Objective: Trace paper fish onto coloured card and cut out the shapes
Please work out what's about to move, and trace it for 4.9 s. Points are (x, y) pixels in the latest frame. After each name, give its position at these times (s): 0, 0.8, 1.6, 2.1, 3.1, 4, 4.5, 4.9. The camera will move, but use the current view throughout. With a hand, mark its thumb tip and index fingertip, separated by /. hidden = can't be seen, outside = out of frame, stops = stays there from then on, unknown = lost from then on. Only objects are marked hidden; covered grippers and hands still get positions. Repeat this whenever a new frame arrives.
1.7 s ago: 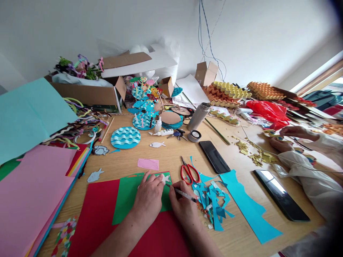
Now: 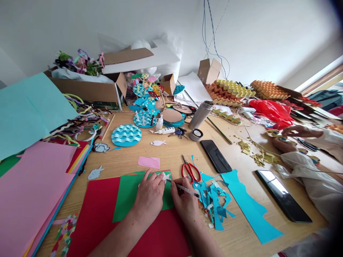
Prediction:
clear pen with black tip: (184, 188) (185, 187) (188, 187) (189, 188) (191, 187) (193, 189) (186, 188) (181, 194)
left hand: (162, 183)/(167, 182) (159, 187)/(168, 179) (161, 189)/(169, 179) (160, 189)/(170, 180) (159, 190)/(170, 180) (158, 185)/(169, 176) (153, 183)/(165, 176) (152, 182)/(163, 176)
right hand: (173, 183)/(173, 187) (174, 181)/(175, 187) (177, 182)/(177, 186) (178, 181)/(178, 187) (179, 180)/(180, 187) (180, 182)/(181, 187) (173, 184)/(174, 187) (169, 188)/(167, 191)

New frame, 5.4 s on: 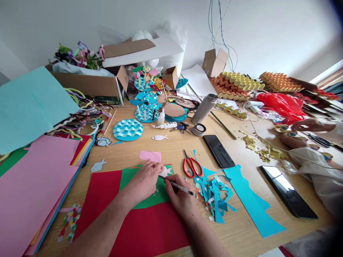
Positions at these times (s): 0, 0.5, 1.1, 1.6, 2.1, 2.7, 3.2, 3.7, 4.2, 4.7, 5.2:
clear pen with black tip: (178, 186) (177, 186) (182, 186) (184, 183) (185, 182) (185, 183) (179, 181) (179, 182) (182, 174) (169, 155) (167, 157)
left hand: (152, 177)/(164, 172) (151, 181)/(165, 172) (153, 184)/(166, 172) (152, 183)/(165, 173) (152, 182)/(165, 173) (153, 181)/(167, 172) (160, 182)/(169, 174) (166, 189)/(168, 177) (163, 189)/(168, 183) (166, 198)/(168, 184) (164, 196)/(168, 181)
right hand: (167, 181)/(165, 183) (167, 181)/(165, 182) (171, 181)/(170, 185) (174, 180)/(173, 184) (175, 179)/(175, 183) (179, 172)/(174, 168) (176, 175)/(170, 173) (175, 175)/(170, 174) (174, 169)/(169, 160) (157, 157)/(160, 164) (156, 159)/(160, 167)

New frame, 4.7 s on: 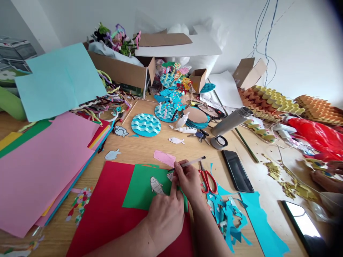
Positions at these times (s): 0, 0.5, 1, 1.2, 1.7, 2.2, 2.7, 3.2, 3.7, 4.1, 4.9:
clear pen with black tip: (188, 163) (185, 165) (185, 165) (184, 165) (182, 167) (182, 167) (182, 167) (181, 167) (181, 167) (181, 168) (202, 173)
left hand: (176, 207)/(179, 192) (174, 204)/(179, 190) (174, 204)/(179, 189) (176, 205)/(178, 192) (176, 207)/(178, 198) (175, 206)/(177, 199) (176, 206)/(177, 200) (175, 206)/(177, 201) (174, 206)/(177, 200) (174, 206)/(177, 200) (170, 206)/(175, 196)
right hand: (175, 162)/(176, 169) (173, 164)/(174, 172) (172, 165)/(174, 172) (171, 166)/(172, 173) (170, 167)/(171, 173) (169, 168)/(170, 174) (169, 168)/(170, 175) (169, 169)/(170, 176) (169, 169)/(171, 177) (170, 170)/(173, 179) (192, 162)/(188, 162)

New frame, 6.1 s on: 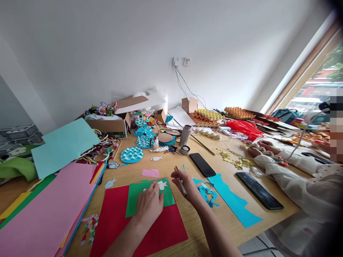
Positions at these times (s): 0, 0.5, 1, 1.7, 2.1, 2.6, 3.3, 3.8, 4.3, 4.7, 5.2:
clear pen with black tip: (182, 184) (170, 187) (167, 183) (162, 177) (163, 180) (169, 174) (166, 162) (160, 160) (166, 169) (163, 173) (159, 173)
small white paper fish: (161, 185) (161, 186) (160, 185) (157, 172) (156, 174) (163, 167) (161, 158) (157, 159) stops
left hand: (159, 193)/(160, 189) (148, 201)/(152, 196) (147, 201)/(151, 192) (145, 198)/(149, 194) (146, 199)/(150, 195) (148, 200)/(152, 194) (154, 204)/(155, 207) (158, 209)/(156, 214) (159, 213)/(158, 218) (162, 219)/(155, 224) (162, 221)/(155, 226)
right hand: (174, 180)/(172, 178) (169, 185)/(163, 184) (169, 182)/(163, 183) (163, 176)/(162, 174) (164, 178)/(162, 176) (169, 172)/(169, 170) (168, 161)/(166, 160) (163, 159)/(160, 158) (170, 166)/(164, 166) (169, 170)/(161, 167) (151, 197)/(152, 194)

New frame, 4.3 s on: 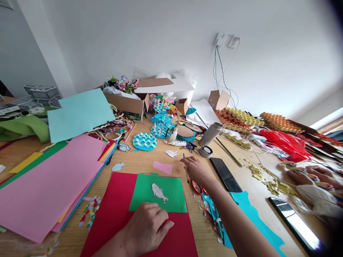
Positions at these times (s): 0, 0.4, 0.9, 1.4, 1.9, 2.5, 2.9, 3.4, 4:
larger striped paper fish: (159, 193) (159, 193) (157, 192) (153, 175) (137, 169) stops
left hand: (170, 221)/(166, 225) (171, 227)/(162, 230) (171, 230)/(161, 231) (170, 228)/(161, 230) (169, 227)/(160, 229) stops
right hand: (187, 166)/(179, 163) (185, 169)/(176, 163) (160, 195)/(162, 191) (156, 178)/(156, 177) (168, 168)/(167, 165) (176, 196)/(176, 178) (177, 194)/(175, 178) (178, 180)/(174, 174) (182, 179)/(179, 178)

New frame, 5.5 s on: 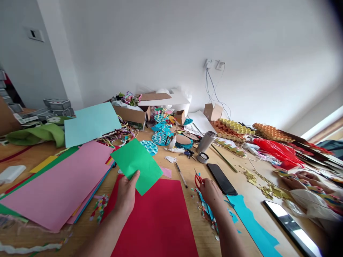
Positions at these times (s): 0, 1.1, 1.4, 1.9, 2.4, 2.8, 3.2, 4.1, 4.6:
red-handled scissors: (199, 183) (161, 196) stops
left hand: (141, 170)/(139, 167) (132, 164)/(125, 153) (134, 165)/(127, 153) (135, 166)/(129, 154) (132, 165)/(129, 155) (131, 164)/(129, 157) (135, 165)/(132, 158) (135, 166)/(133, 159) (138, 168)/(135, 160)
right hand: (203, 183)/(199, 183) (156, 199)/(156, 199) (154, 201)/(158, 202) (152, 205)/(157, 204) (152, 199)/(157, 203) (151, 199)/(157, 204) (151, 199)/(157, 204) (151, 199)/(160, 204) (151, 199)/(160, 203)

